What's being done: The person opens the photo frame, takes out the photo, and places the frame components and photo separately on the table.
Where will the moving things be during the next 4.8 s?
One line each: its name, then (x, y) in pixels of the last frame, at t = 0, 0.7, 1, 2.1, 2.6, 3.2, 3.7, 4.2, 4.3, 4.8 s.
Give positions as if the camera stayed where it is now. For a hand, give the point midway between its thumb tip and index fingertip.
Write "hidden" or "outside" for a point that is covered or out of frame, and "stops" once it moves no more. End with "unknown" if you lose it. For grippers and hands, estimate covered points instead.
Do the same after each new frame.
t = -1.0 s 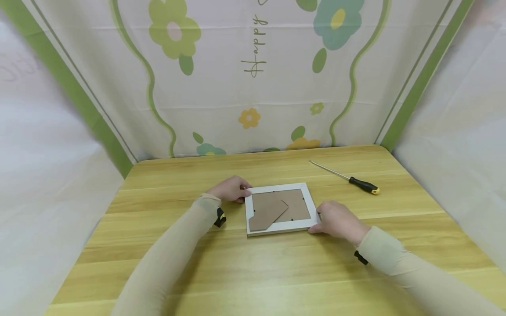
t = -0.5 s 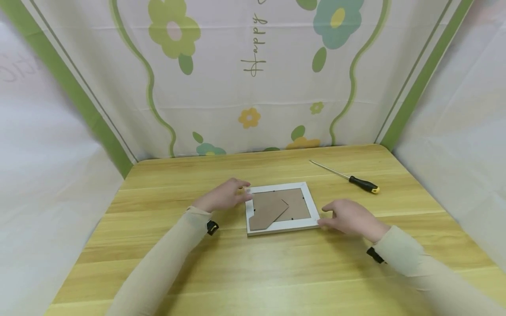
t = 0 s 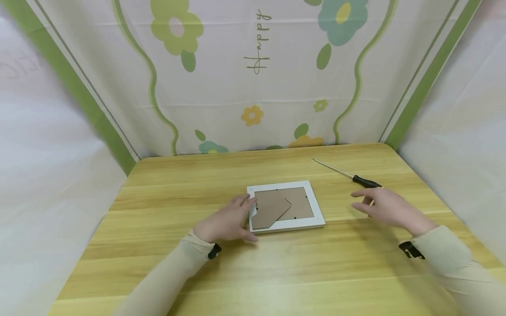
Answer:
black-handled screwdriver: (351, 176) (351, 177) (350, 177) (353, 178) (358, 178) (338, 198) (324, 212) (312, 208) (309, 208) (302, 205)
right hand: (353, 202) (372, 185) (373, 180) (365, 182) (365, 184) (348, 206) (333, 218) (320, 215) (318, 214) (311, 210)

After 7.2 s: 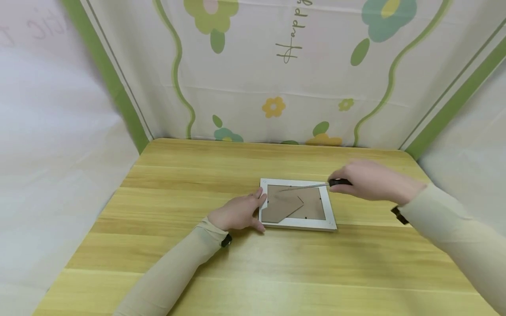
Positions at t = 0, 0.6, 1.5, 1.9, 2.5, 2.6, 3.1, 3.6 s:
black-handled screwdriver: (321, 185) (333, 205) (314, 199) (302, 186) (285, 182) (283, 182) (275, 183) (270, 184)
right hand: (334, 193) (342, 209) (322, 206) (315, 192) (295, 180) (291, 178) (279, 177) (274, 177)

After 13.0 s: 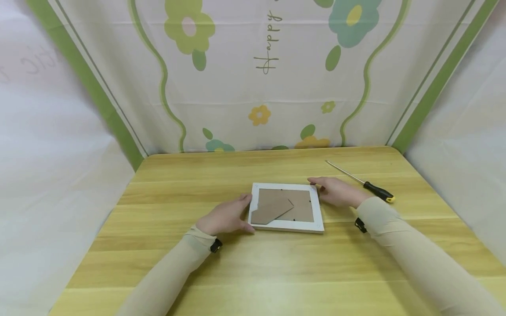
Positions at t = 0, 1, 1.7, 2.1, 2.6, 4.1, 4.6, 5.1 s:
black-handled screwdriver: (362, 183) (362, 183) (362, 183) (362, 183) (362, 183) (367, 176) (343, 179) (319, 207)
left hand: (254, 215) (252, 201) (263, 188) (262, 187) (265, 192) (271, 218) (271, 218) unknown
right hand: (315, 187) (318, 219) (321, 236) (319, 235) (361, 193) (380, 181) (355, 186) (331, 211)

